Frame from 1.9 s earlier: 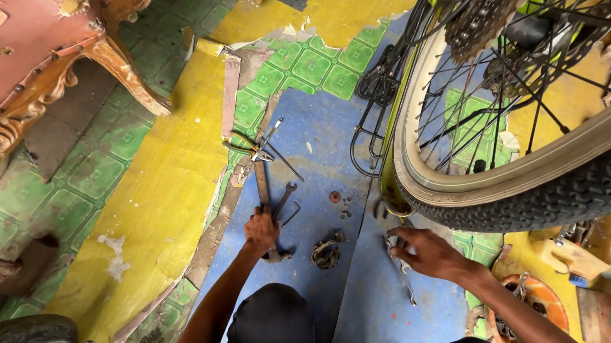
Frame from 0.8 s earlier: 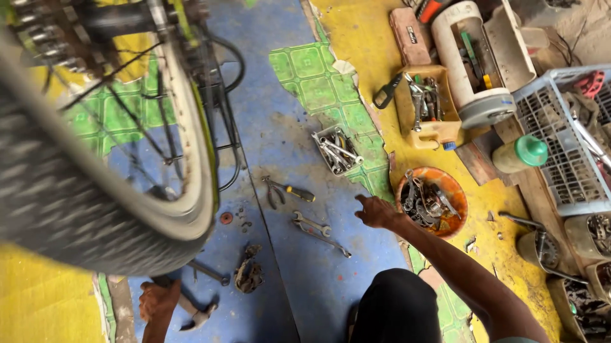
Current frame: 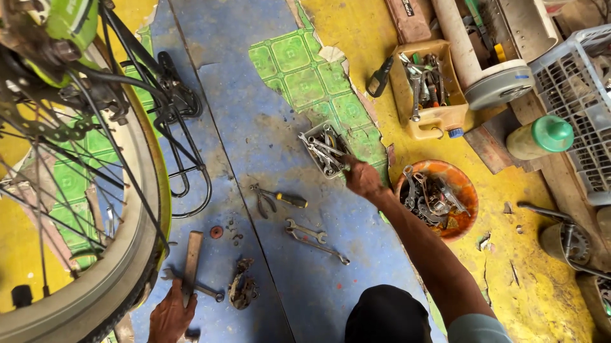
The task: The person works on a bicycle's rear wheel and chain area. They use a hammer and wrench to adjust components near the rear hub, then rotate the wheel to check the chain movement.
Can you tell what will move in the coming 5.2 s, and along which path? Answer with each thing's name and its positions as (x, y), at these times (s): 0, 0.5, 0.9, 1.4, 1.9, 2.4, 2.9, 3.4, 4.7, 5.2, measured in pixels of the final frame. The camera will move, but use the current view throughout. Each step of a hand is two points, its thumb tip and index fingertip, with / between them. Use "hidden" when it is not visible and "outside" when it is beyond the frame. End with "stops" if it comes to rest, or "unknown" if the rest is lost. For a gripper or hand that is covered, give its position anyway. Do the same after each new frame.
claw hammer: (190, 281) (205, 278) (201, 275) (241, 273) (273, 271) (279, 264) (279, 258) (282, 256) (282, 256) hidden
yellow cut-open jerrycan of tools: (429, 89) (429, 89) (429, 89) (429, 89) (429, 89) (429, 89) (429, 89) (424, 92) (418, 119) (418, 117)
left hand: (196, 294)/(178, 279) (205, 295)/(194, 280) (206, 299)/(191, 274) (226, 292)/(231, 265) (277, 281)/(284, 258) (272, 275)/(281, 254) (288, 248)/(290, 240) (290, 236)/(303, 224) (285, 245)/(293, 234) (355, 251)/(337, 199)
right hand: (347, 172)/(339, 151) (340, 191)/(332, 164) (334, 225)/(330, 205) (303, 261)/(301, 228) (310, 283)/(311, 270) (348, 225)/(346, 212) (407, 125)/(427, 101) (404, 134)/(415, 119) (435, 112)/(438, 111) (414, 123)/(434, 116)

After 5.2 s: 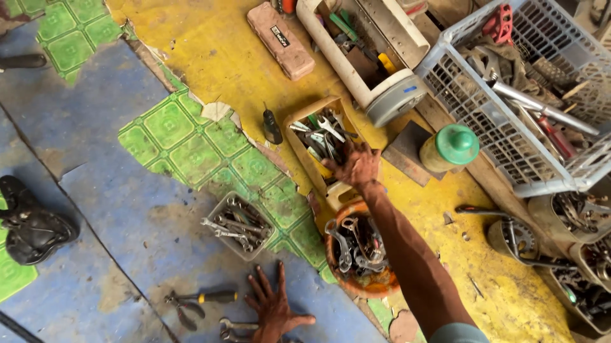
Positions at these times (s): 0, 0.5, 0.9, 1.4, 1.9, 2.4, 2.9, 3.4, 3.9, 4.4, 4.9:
yellow utility knife: hidden (315, 150) (333, 136) (339, 136) (334, 135) (333, 136) (335, 140) (334, 140) (317, 153) hidden hidden
silver open-end wrench: (330, 129) (330, 129) (330, 129) (330, 129) (330, 129) (330, 129) (330, 129) (330, 129) (320, 130) (318, 131) (322, 143)
left hand: (314, 321)/(277, 265) (309, 318)/(277, 266) (311, 318)/(276, 271) (311, 319)/(273, 277) (313, 310)/(277, 259) (303, 319)/(269, 275) (309, 315)/(273, 263) (312, 318)/(275, 273) stops
right hand: (326, 161)/(346, 143) (319, 166)/(344, 141) (336, 151)/(342, 155) (329, 149)/(346, 136) (326, 178)/(342, 141) (323, 176)/(338, 144) (316, 162)/(346, 144) (318, 162)/(344, 143) (323, 162)/(325, 144) (326, 165)/(324, 151) (309, 157)/(347, 136)

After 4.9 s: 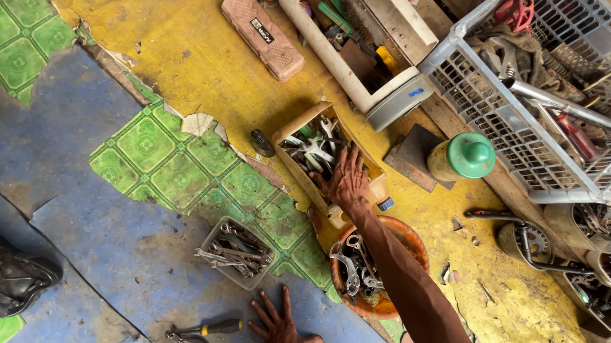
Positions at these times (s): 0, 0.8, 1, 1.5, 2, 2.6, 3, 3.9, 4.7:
dark steel punch bar: hidden hidden hidden hidden hidden hidden hidden (363, 156) outside
left hand: (318, 336)/(281, 286) (323, 333)/(283, 284) (321, 334)/(283, 284) (324, 336)/(284, 285) (327, 340)/(285, 285) (327, 340)/(285, 284) (327, 340)/(285, 284) (325, 342)/(284, 283) outside/(264, 322)
right hand: (309, 170)/(348, 143) (309, 174)/(344, 142) (323, 169)/(348, 145) (351, 149)/(342, 139) (355, 163)/(345, 158) (356, 183)/(354, 180) (358, 182)/(358, 181) (378, 159)/(381, 164) outside

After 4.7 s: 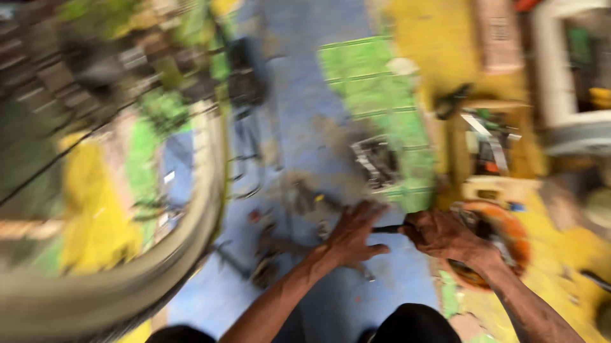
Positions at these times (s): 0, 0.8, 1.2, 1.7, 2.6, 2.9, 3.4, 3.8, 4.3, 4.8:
claw hammer: (301, 251) (285, 249) (278, 246) outside outside outside outside outside outside outside
dark steel punch bar: (396, 230) (197, 260) (177, 256) outside hidden hidden hidden hidden hidden outside
left hand: (382, 251)/(380, 210) (208, 261)/(209, 256) (184, 253)/(183, 254) outside outside outside outside outside outside (44, 209)/(48, 223)
right hand: (406, 232)/(409, 234) (300, 276)/(296, 252) (284, 258)/(292, 245) outside outside outside outside outside outside outside

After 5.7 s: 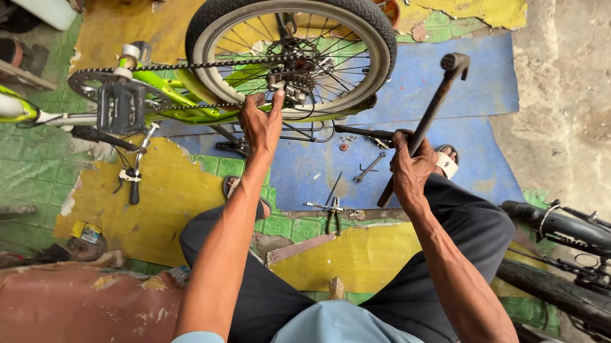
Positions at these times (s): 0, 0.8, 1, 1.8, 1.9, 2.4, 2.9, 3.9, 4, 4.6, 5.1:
claw hammer: (420, 131) (392, 121) (387, 121) (380, 120) (390, 121) (380, 115) (378, 112) (397, 149) (399, 155) (410, 158) (398, 161)
dark steel punch bar: (372, 133) (349, 125) (346, 126) (338, 120) (344, 119) (338, 114) (334, 110) stops
left hand: (281, 93)/(263, 97) (299, 101)/(289, 92) (298, 100)/(289, 89) (298, 101)/(289, 92) (298, 100)/(281, 91) (321, 141)/(318, 123) (336, 128)/(352, 105) (335, 123)/(355, 107) stops
right hand: (398, 134)/(398, 135) (371, 127)/(371, 127) (366, 126)/(366, 128) (363, 121)/(361, 124) (373, 119)/(370, 124) (364, 113)/(363, 115) (360, 112)/(359, 115) (393, 145)/(384, 144) (399, 151)/(387, 149) (412, 156)/(407, 144) (399, 158)/(393, 148)

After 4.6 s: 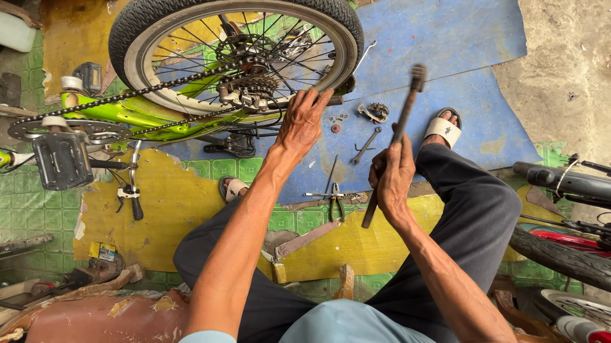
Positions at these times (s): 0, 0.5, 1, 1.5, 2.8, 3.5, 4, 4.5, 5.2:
claw hammer: (394, 145) (381, 150) (391, 151) (388, 151) (346, 205) (314, 218) (334, 211) (347, 213) (357, 217)
dark steel punch bar: (305, 102) (305, 104) (305, 103) (305, 106) (293, 195) (288, 211) (244, 187) (212, 132) (222, 124)
left hand: (312, 111)/(330, 90) (311, 111)/(330, 91) (310, 111)/(330, 91) (310, 112)/(330, 93) (287, 170)/(294, 176) (285, 186)/(286, 198) (239, 175)/(247, 166) (205, 128)/(214, 122) (207, 119)/(217, 115)
right hand: (395, 144)/(390, 129) (381, 148)/(376, 135) (392, 152)/(386, 137) (388, 150)/(383, 137) (331, 209)/(345, 192) (298, 222)/(313, 203) (320, 214)/(332, 203) (333, 215)/(345, 203) (341, 217)/(356, 206)

